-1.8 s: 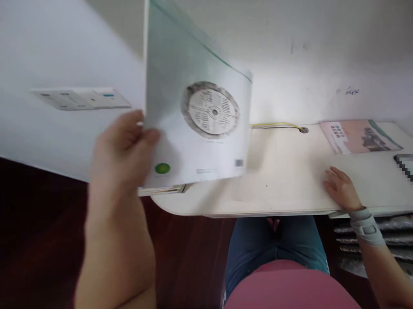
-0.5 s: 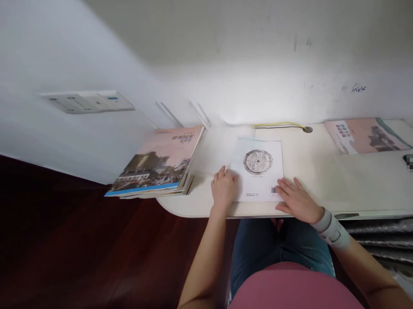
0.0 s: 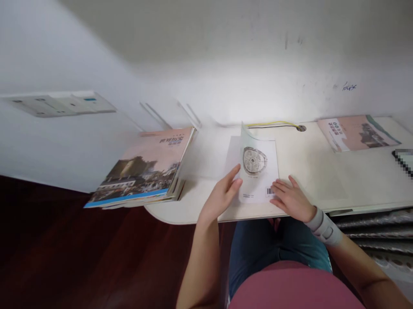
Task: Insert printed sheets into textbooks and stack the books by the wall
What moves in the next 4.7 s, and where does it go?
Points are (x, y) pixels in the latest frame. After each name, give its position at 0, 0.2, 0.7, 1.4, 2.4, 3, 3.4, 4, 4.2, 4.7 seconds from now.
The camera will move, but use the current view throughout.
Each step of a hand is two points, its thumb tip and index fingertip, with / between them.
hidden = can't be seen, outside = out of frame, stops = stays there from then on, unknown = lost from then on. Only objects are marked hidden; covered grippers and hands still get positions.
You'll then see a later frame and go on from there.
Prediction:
white and green calligraphy textbook: (256, 170) (259, 170) (266, 169) (268, 168) (272, 170) (271, 170) (268, 170) (272, 169) stops
left hand: (241, 178)/(241, 166) (280, 197)/(274, 168) (301, 188)/(307, 177) (314, 195)/(311, 178) (328, 205)/(317, 184) (306, 152)/(305, 146) (303, 147)/(304, 142) (310, 185)/(303, 163) (311, 183)/(307, 162) (314, 180)/(307, 159)
right hand: (271, 200)/(268, 188) (283, 181)/(278, 171) (315, 181)/(319, 170) (321, 179)/(316, 174) (320, 179)/(317, 170) (317, 179)/(315, 171) unknown

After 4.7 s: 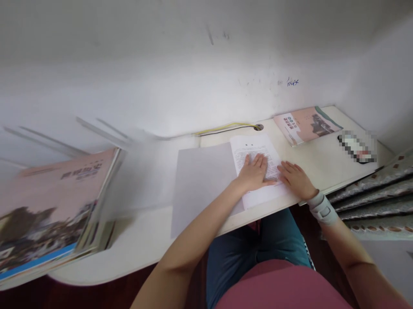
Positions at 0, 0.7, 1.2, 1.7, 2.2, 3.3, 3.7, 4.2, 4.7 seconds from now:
white and green calligraphy textbook: (235, 176) (239, 173) (243, 172) (245, 170) (243, 172) (248, 171) (248, 173) (248, 173) (238, 178)
left hand: (276, 180)/(268, 159) (279, 184)/(271, 160) (283, 181)/(275, 157) (274, 181)/(266, 158) (275, 185)/(266, 162) (240, 175)/(233, 159) (199, 185)/(193, 172) (189, 180)/(183, 170) (171, 194)/(178, 179)
right hand: (280, 177)/(277, 167) (285, 172)/(277, 163) (285, 172)/(278, 163) (283, 173)/(279, 161) (283, 176)/(277, 166) (286, 172)/(280, 163) (267, 189)/(261, 177) (264, 189)/(256, 177) (258, 192)/(253, 174)

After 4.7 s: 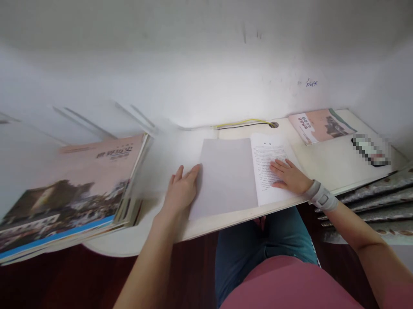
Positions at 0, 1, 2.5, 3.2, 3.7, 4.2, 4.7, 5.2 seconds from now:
white and green calligraphy textbook: (254, 171) (256, 171) (282, 165) (286, 167) (288, 168) (282, 168) (279, 167) (277, 168)
left hand: (193, 180)/(198, 168) (196, 175)/(201, 174) (270, 182)/(257, 168) (279, 184)/(266, 168) (283, 176)/(274, 165) (287, 168)/(280, 176) (273, 164)/(266, 177) (236, 181)/(234, 171)
right hand: (273, 185)/(268, 168) (276, 184)/(269, 175) (300, 166)/(296, 150) (307, 163)/(305, 154) (306, 156)/(298, 144) (289, 162)/(283, 145) (277, 174)/(269, 156) (250, 177)/(246, 167)

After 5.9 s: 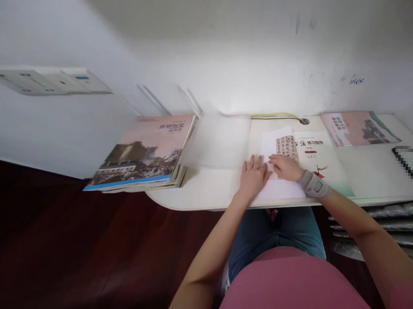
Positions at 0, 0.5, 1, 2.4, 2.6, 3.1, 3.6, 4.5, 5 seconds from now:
white and green calligraphy textbook: (301, 164) (299, 165) (298, 165) (296, 166) (296, 166) (293, 165) (292, 165) stops
left hand: (269, 172)/(266, 164) (268, 177)/(266, 165) (268, 177)/(267, 170) (278, 183)/(274, 165) (277, 185)/(272, 167) (277, 186)/(275, 167) (273, 190)/(269, 171) (271, 192)/(268, 172) (279, 187)/(272, 169)
right hand: (273, 165)/(267, 163) (264, 156)/(266, 150) (266, 150)/(265, 148) (284, 151)/(281, 140) (283, 154)/(280, 144) (280, 159)/(277, 143) (279, 162)/(277, 145) (279, 165)/(275, 147) (277, 167)/(275, 149)

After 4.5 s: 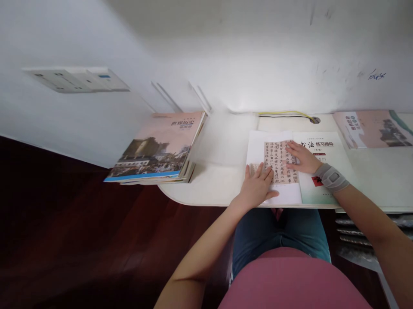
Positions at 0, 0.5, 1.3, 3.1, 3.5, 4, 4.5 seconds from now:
white and green calligraphy textbook: (297, 167) (296, 167) (296, 167) (326, 163) (310, 175) (314, 180) (309, 176)
clear plastic book cover: (296, 167) (296, 167) (296, 167) (325, 165) (308, 177) (314, 182) (310, 177)
left hand: (278, 193)/(275, 172) (285, 189)/(279, 170) (234, 171)/(234, 154) (326, 176)/(321, 156) (314, 185)/(303, 166) (278, 154)/(274, 145) (285, 162)/(285, 149)
right hand: (287, 166)/(283, 146) (284, 168)/(283, 148) (283, 166)/(281, 149) (353, 151)/(346, 148) (341, 157)/(331, 158) (316, 148)/(309, 141) (349, 138)/(343, 126)

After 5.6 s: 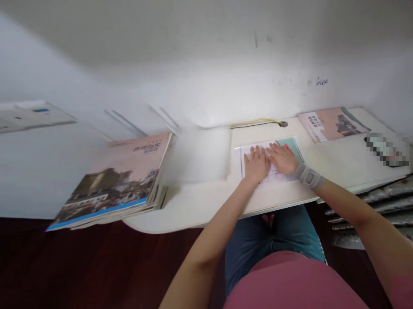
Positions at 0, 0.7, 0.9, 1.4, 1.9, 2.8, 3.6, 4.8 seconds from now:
white and green calligraphy textbook: (271, 163) (273, 164) (273, 164) (275, 173) (274, 171) (276, 172) (278, 174) (278, 175)
clear plastic book cover: (272, 162) (273, 163) (274, 163) (275, 173) (275, 171) (278, 171) (278, 174) (279, 175)
left hand: (266, 158)/(261, 149) (268, 149)/(263, 143) (260, 151)/(253, 144) (247, 156)/(242, 153) (246, 149)/(238, 139) (247, 152)/(240, 155) (268, 157)/(266, 149) (244, 171)/(244, 176)
right hand: (270, 155)/(268, 147) (268, 148)/(268, 142) (276, 150)/(277, 141) (289, 154)/(289, 147) (271, 149)/(267, 144) (299, 141)/(305, 146) (290, 153)/(287, 146) (299, 151)/(297, 144)

